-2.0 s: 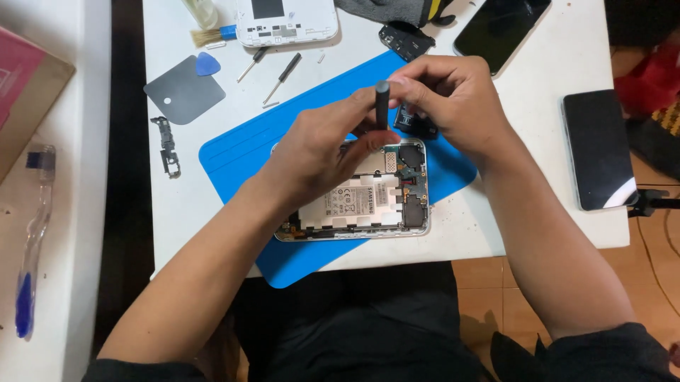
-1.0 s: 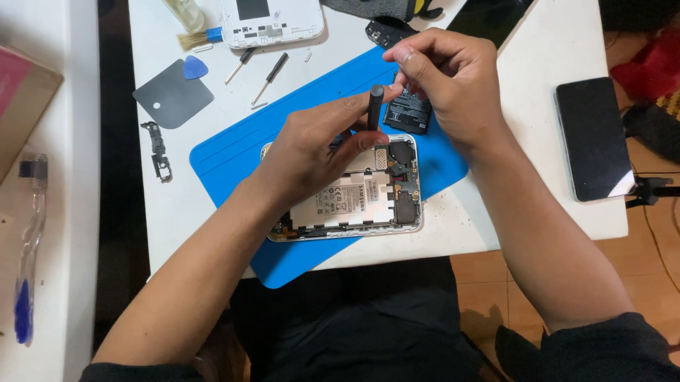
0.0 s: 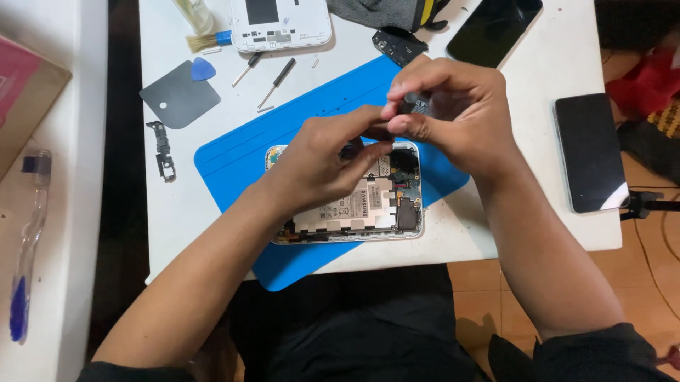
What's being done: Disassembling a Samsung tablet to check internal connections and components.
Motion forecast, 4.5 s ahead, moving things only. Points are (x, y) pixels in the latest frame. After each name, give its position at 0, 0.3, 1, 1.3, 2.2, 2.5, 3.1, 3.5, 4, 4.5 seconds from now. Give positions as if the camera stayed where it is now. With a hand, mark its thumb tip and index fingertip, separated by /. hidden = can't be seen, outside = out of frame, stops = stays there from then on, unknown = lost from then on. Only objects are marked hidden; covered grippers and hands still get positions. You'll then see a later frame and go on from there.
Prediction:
black precision screwdriver: (395, 119) (403, 113) (402, 113) (405, 121) (404, 121) (407, 117) (411, 123) (406, 119) (393, 114) (391, 118)
left hand: (393, 153)/(398, 115) (385, 144)/(395, 136) (398, 151)/(399, 132) (399, 149)/(403, 123) (389, 138)/(406, 123) (406, 161)/(402, 113) (392, 143)/(404, 126) (405, 151)/(405, 119) (400, 145)/(401, 114) (403, 147)/(394, 82)
right hand: (390, 125)/(398, 95) (389, 120)/(370, 100) (388, 123)/(388, 96) (375, 143)/(400, 118) (414, 111)/(391, 84) (401, 123)/(399, 98) (436, 97)/(428, 85) (398, 114)/(414, 93) (407, 99)/(414, 81) (404, 102)/(405, 84)

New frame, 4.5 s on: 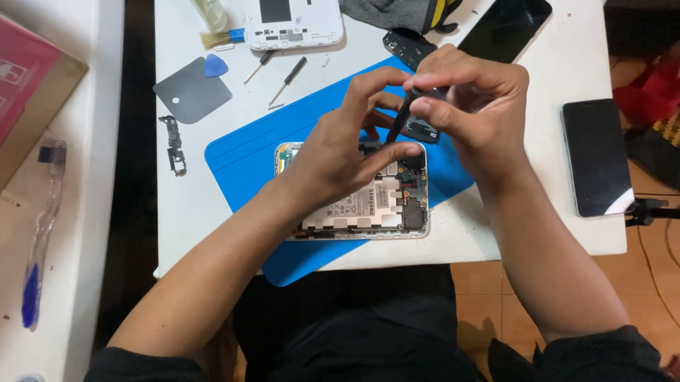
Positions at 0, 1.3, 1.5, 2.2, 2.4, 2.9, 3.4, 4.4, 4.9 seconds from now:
black precision screwdriver: (401, 118) (281, 78) (280, 78) (295, 85) (290, 83) (289, 92) stops
black phone battery: (422, 125) (422, 125) (422, 125) (414, 110) (415, 111) (423, 109) (427, 98) (420, 112) (420, 112)
left hand: (412, 147)/(405, 82) (291, 96)/(280, 73) (290, 96)/(281, 71) (295, 102)/(294, 77) (292, 101)/(291, 77) (290, 105)/(290, 83) (288, 105)/(289, 83) (268, 107)/(282, 75) (289, 100)/(295, 57)
right hand: (415, 103)/(416, 84) (347, 174)/(340, 149) (342, 173)/(333, 146) (412, 123)/(410, 82) (411, 135)/(407, 86) (409, 126)/(403, 73) (416, 109)/(414, 59) (413, 80)/(411, 59) (417, 61)/(412, 53)

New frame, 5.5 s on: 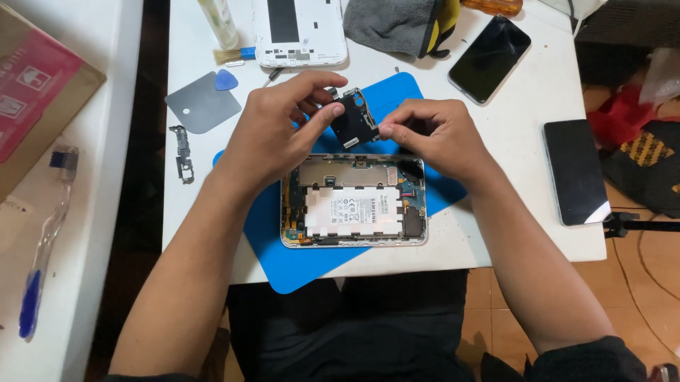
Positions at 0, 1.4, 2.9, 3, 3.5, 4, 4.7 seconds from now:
black motherboard cover plate: (354, 118) (364, 109) (467, 116) (467, 116) (467, 116) (467, 116) (469, 131)
left hand: (337, 108)/(346, 79) (338, 111)/(344, 90) (325, 139)/(338, 125) (322, 135)/(336, 123) (306, 103)/(320, 92) (329, 126)/(344, 117) (330, 124)/(348, 107)
right hand: (381, 127)/(377, 126) (394, 125)/(392, 101) (464, 149)/(462, 134) (465, 149)/(461, 136) (449, 180)/(446, 157) (449, 177)/(439, 159) (450, 174)/(453, 149)

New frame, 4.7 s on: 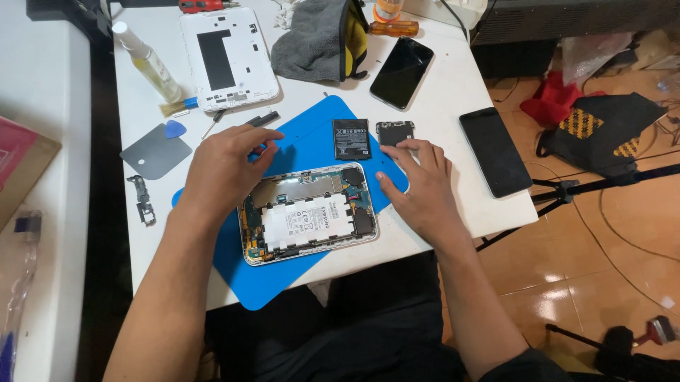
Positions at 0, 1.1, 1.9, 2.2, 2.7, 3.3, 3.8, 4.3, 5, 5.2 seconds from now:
smartphone body with black screen and green board: (402, 73) (403, 74) (395, 83) (393, 69) (379, 82) (297, 133) (295, 132) (293, 145) (264, 119) (269, 124)
silver phone back cover: hidden (400, 72) (391, 81) (390, 68) (385, 81) (285, 133) (284, 132) (290, 140) (321, 108) (319, 114)
left hand: (269, 149)/(280, 132) (268, 142)/(275, 131) (266, 142)/(273, 131) (266, 141)/(273, 131) (292, 149)/(274, 94) (313, 165)/(270, 73) (314, 183)/(270, 79) (304, 182)/(273, 87) (271, 127)/(258, 87) (257, 115)/(241, 89)
right hand: (382, 172)/(383, 151) (449, 74)/(435, 68) (389, 104)/(409, 68) (396, 86)/(399, 58) (383, 111)/(375, 64) (302, 184)/(299, 112) (302, 197)/(296, 123) (311, 185)/(297, 125) (330, 142)/(329, 106) (319, 157)/(322, 114)

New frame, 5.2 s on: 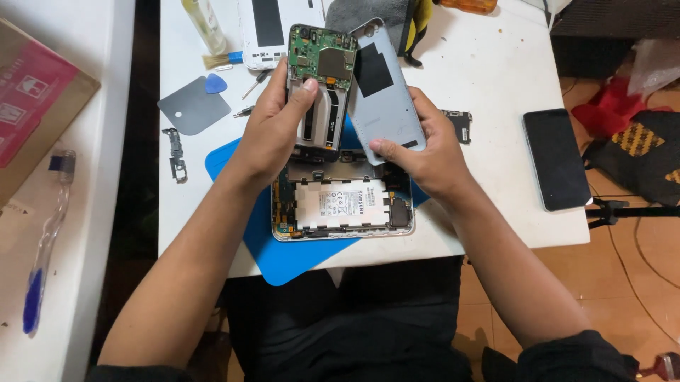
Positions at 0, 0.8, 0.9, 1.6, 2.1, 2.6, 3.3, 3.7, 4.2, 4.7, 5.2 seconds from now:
black precision screwdriver: hidden hidden hidden (284, 94) (293, 70) (288, 90) (297, 94) (284, 101) stops
smartphone body with black screen and green board: (319, 93) (361, 85) (378, 77) (459, 70) (454, 72) (459, 77) stops
silver phone back cover: (385, 91) (399, 73) (419, 60) (489, 53) (475, 61) (493, 74) stops
left hand: (311, 82)/(294, 50) (349, 116)/(315, 41) (336, 102)/(311, 41) (277, 102)/(275, 88) (288, 88)/(286, 73) (282, 99)/(284, 85) (304, 111)/(310, 100) (391, 196)/(393, 191) (396, 196)/(396, 183) (399, 190)/(403, 181) (396, 189)/(398, 187)
right hand: (371, 140)/(380, 91) (390, 109)/(392, 81) (412, 95)/(413, 73) (488, 70)/(495, 40) (470, 69)/(476, 47) (375, 136)/(374, 130) (392, 175)/(389, 166) (405, 194)/(411, 185) (410, 191)/(407, 183) (408, 193)/(408, 188) (415, 183)/(416, 182)

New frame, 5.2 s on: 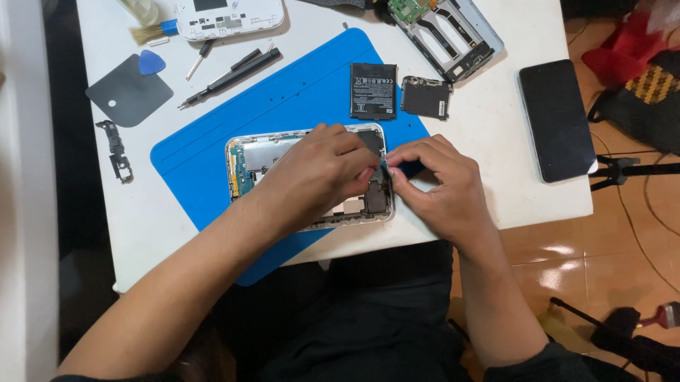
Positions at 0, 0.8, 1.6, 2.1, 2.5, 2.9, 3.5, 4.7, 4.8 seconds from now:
left hand: (369, 173)/(371, 171) (365, 171)/(376, 156) (364, 173)/(365, 171) (369, 172)/(369, 165) (366, 175)/(367, 166) (361, 172)/(371, 167) (362, 168)/(373, 166) (359, 188)/(367, 177) (353, 188)/(363, 171)

